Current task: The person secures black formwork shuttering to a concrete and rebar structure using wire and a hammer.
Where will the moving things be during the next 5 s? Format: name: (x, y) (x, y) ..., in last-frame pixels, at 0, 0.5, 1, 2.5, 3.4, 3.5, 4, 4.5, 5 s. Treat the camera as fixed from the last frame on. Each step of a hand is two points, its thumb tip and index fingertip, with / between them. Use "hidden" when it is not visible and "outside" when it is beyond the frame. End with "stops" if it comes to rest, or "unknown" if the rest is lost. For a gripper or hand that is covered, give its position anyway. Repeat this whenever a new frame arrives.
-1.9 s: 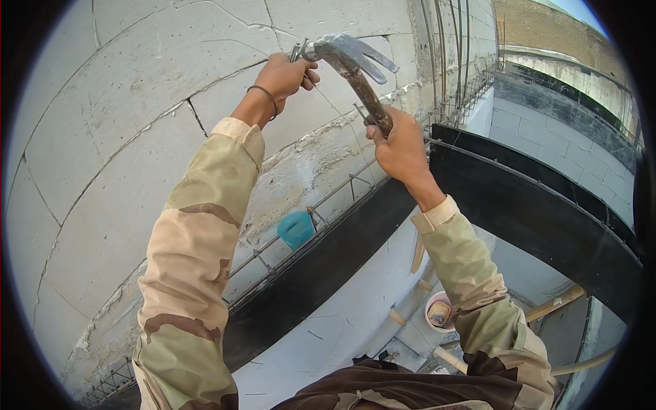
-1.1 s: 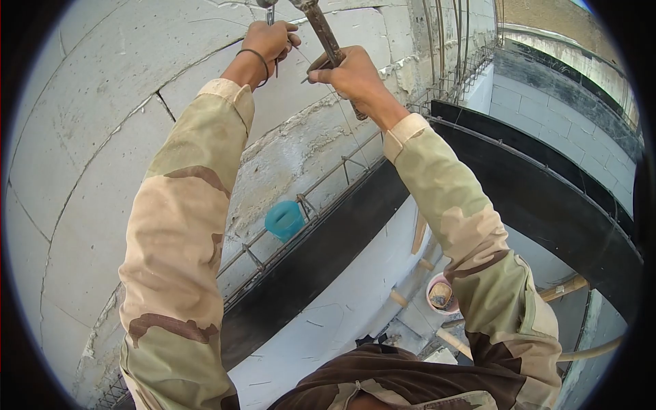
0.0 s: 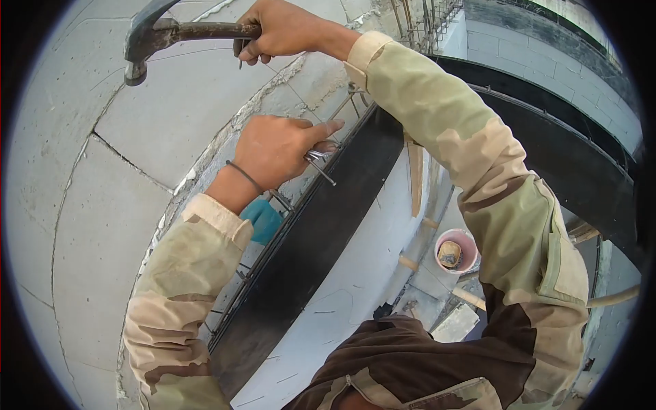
claw hammer: (203, 31) (262, 37) (311, 49) (295, 49) (317, 23) (335, 6) (297, 5) (264, 13) (243, 11)
bunch of steel nails: (318, 161) (348, 100) (293, 75) (239, 73) (236, 50) (236, 49) (234, 37) (229, 41) (212, 36)
single steel nail: (241, 61) (299, 10) hidden hidden (290, 104) (304, 71) (275, 36) (249, 38) (245, 57)
thin tie wire: (297, 94) (331, 48) (325, 87) (277, 58) (261, 67) (262, 69) (261, 56) (254, 61) (285, 78)
left hand: (320, 135)/(323, 125) (341, 94)/(342, 94) (287, 66)/(294, 67) (241, 45)/(258, 50) (244, 54)/(233, 57) (245, 56)/(228, 56) (240, 49)/(232, 51) (240, 50)/(233, 58) (237, 45)/(232, 52)
right hand: (249, 57)/(248, 57) outside/(308, 3) (266, 22)/(265, 26) (249, 108)/(262, 131) (286, 71)/(288, 77) (295, 47)/(304, 56) (273, 29)/(276, 34) (250, 47)/(259, 50) (255, 55)/(263, 54)

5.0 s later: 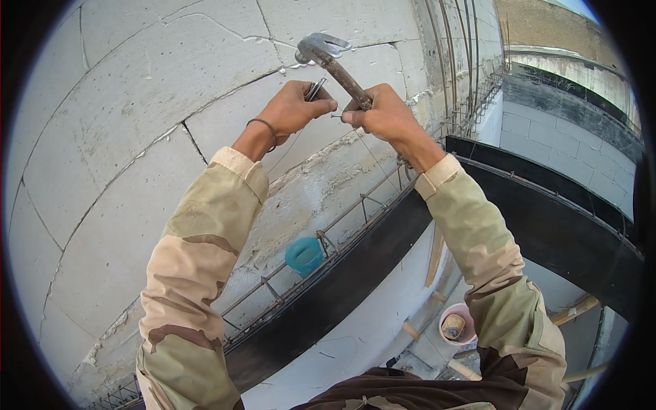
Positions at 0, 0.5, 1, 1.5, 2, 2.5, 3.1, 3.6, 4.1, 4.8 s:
claw hammer: (344, 79) (386, 81) (420, 102) (380, 78) (386, 87) (386, 88) (394, 105) (385, 102) (404, 77) (366, 90)
bunch of steel nails: (315, 89) (350, 111) (336, 119) (331, 83) (343, 111) (327, 104) (330, 106) (328, 107) (329, 109) (333, 99)
single steel nail: (337, 117) (361, 115) (363, 108) (345, 116) (345, 113) (345, 111) (345, 111) (345, 112) (348, 113) (341, 122)
thin tie wire: (364, 143) (375, 148) (375, 161) (368, 140) (377, 149) (369, 148) (333, 170) (351, 145) (365, 141) (365, 143)
left hand: (333, 105)/(326, 109) (354, 119)/(346, 118) (366, 120)/(367, 122) (343, 103)/(342, 101) (366, 113)/(363, 120) (344, 116)/(333, 114) (358, 100)/(354, 100) (346, 104)/(343, 112) (342, 104)/(338, 113) (341, 101)/(334, 107)
right hand: (346, 118)/(351, 119) (365, 114)/(369, 115) (368, 115)/(369, 114) (355, 114)/(356, 114) (359, 101)/(360, 98) (351, 108)/(349, 108) (360, 100)/(354, 92) (348, 102)/(342, 104) (375, 78)/(373, 89) (348, 104)/(352, 109)

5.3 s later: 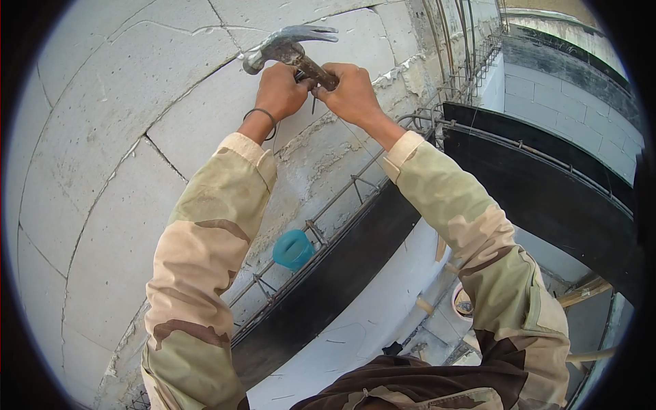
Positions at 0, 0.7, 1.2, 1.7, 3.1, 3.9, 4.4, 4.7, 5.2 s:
claw hammer: (311, 69) (319, 75) (315, 72) (395, 106) (355, 128) (351, 128) (355, 130) (342, 140) (380, 117)
bunch of steel nails: (300, 77) (308, 90) (307, 89) (316, 91) (312, 93) (309, 91) (266, 99) (256, 109) (253, 105)
thin tie wire: (343, 125) (337, 132) (336, 125) (347, 120) (329, 112) (329, 109) (312, 105) stops
left hand: (311, 79)/(304, 78) (309, 91)/(311, 86) (314, 93)/(309, 85) (316, 96)/(310, 91) (311, 99)/(310, 91) (307, 97)/(302, 83) (269, 105)/(265, 103) (261, 116)/(256, 113) (255, 113)/(251, 110)
right hand: (317, 88)/(319, 81) (319, 87)/(325, 85) (320, 87)/(324, 81) (378, 113)/(388, 125) (351, 134)/(354, 150) (345, 133)/(344, 149) (350, 127)/(347, 145) (333, 138)/(335, 154) (350, 118)/(341, 131)

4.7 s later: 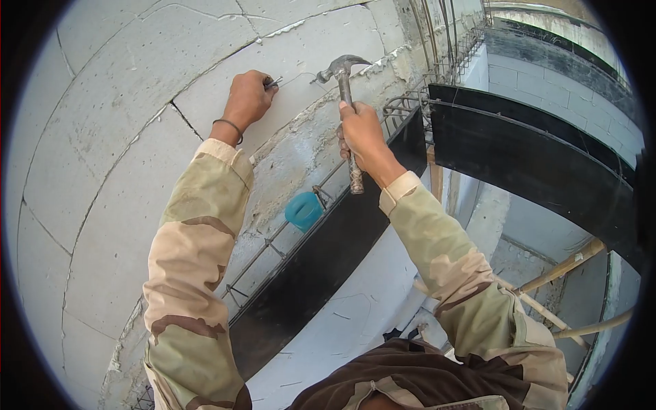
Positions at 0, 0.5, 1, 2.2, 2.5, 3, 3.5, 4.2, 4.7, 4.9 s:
claw hammer: (347, 106) (380, 84) (337, 113) (336, 348) (326, 342) (337, 346) (352, 349) (355, 330) (422, 361) (436, 383)
bunch of steel nails: (272, 84) (270, 81) (269, 77) (301, 365) (291, 366) (277, 372) (282, 370) (294, 376) (327, 352) (363, 374)
thin tie wire: hidden hidden hidden hidden hidden hidden (318, 321) (318, 321) (350, 339) (358, 352)
left hand: (276, 90)/(271, 88) (272, 87)/(267, 85) (275, 82)/(270, 81) (304, 359)/(317, 365) (296, 359)/(307, 370) (293, 366)/(298, 362) (286, 364)/(300, 368) (301, 369)/(310, 372) (335, 355)/(348, 353) (371, 380)/(390, 372)
right hand: (341, 104)/(342, 118) (357, 84)/(349, 96) (329, 108)/(327, 119) (304, 365)/(296, 353) (303, 356)/(309, 356) (322, 359)/(324, 359) (334, 336)/(330, 325) (340, 334)/(338, 337) (398, 373)/(399, 365) (414, 400)/(416, 396)

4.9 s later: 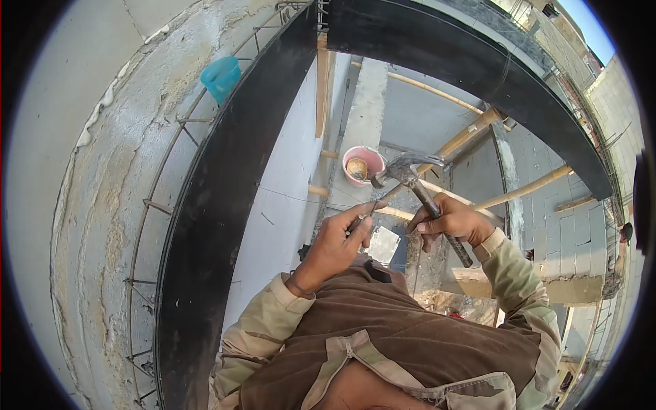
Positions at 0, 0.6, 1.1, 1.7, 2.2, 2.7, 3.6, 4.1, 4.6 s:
claw hammer: (427, 202) outside (70, 75) (56, 67) (58, 90) (48, 93) (52, 83) hidden hidden
bunch of steel nails: (356, 223) (216, 87) (121, 106) (74, 126) (72, 136) (70, 159) (68, 187) (63, 145) (65, 93)
thin tie wire: (333, 206) (266, 63) (118, 125) (133, 115) (128, 122) (133, 118) (125, 104) (136, 111) (135, 114)
left hand: (370, 222)/(381, 208) (230, 60)/(220, 66) (98, 98)/(104, 115) (98, 88)/(105, 98) (89, 90)/(100, 100) (77, 137)/(88, 136) (59, 170)/(62, 147) (53, 136)/(62, 138) (58, 91)/(68, 90)
right hand: (419, 229)/(414, 230) (259, 41)/(276, 35) (83, 52)/(79, 54) (66, 63)/(66, 54) (73, 61)/(67, 62) (71, 52)/(60, 56) (70, 46)/(65, 47) unknown

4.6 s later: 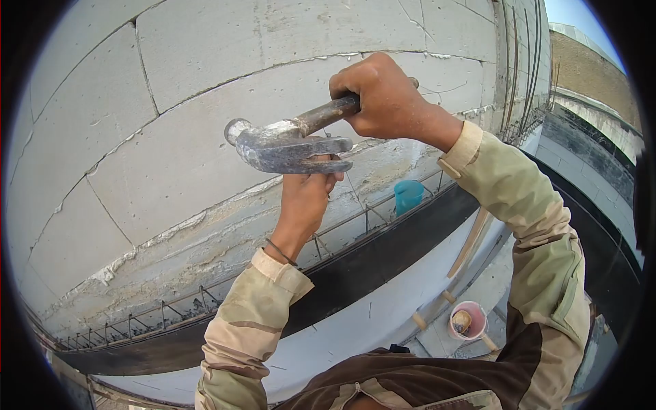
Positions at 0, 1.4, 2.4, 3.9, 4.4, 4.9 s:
claw hammer: (320, 117) (363, 154) (370, 102) (361, 124) (342, 122) (346, 148)
bunch of steel nails: (331, 152) hidden (314, 152) (329, 136) (320, 137) (294, 166)
thin tie wire: (354, 190) (339, 196) (347, 184) (360, 183) (355, 185) (346, 209)
left hand: (328, 147)/(332, 150) (316, 162)/(317, 162) (319, 145)/(322, 145) (328, 136)/(335, 131) (325, 141)/(332, 135) (293, 158)/(296, 153)
right hand: (351, 104)/(349, 103) (349, 173)/(353, 162) (340, 137)/(348, 143) (351, 143)/(352, 142) (345, 131)/(349, 124) (343, 137)/(350, 133)

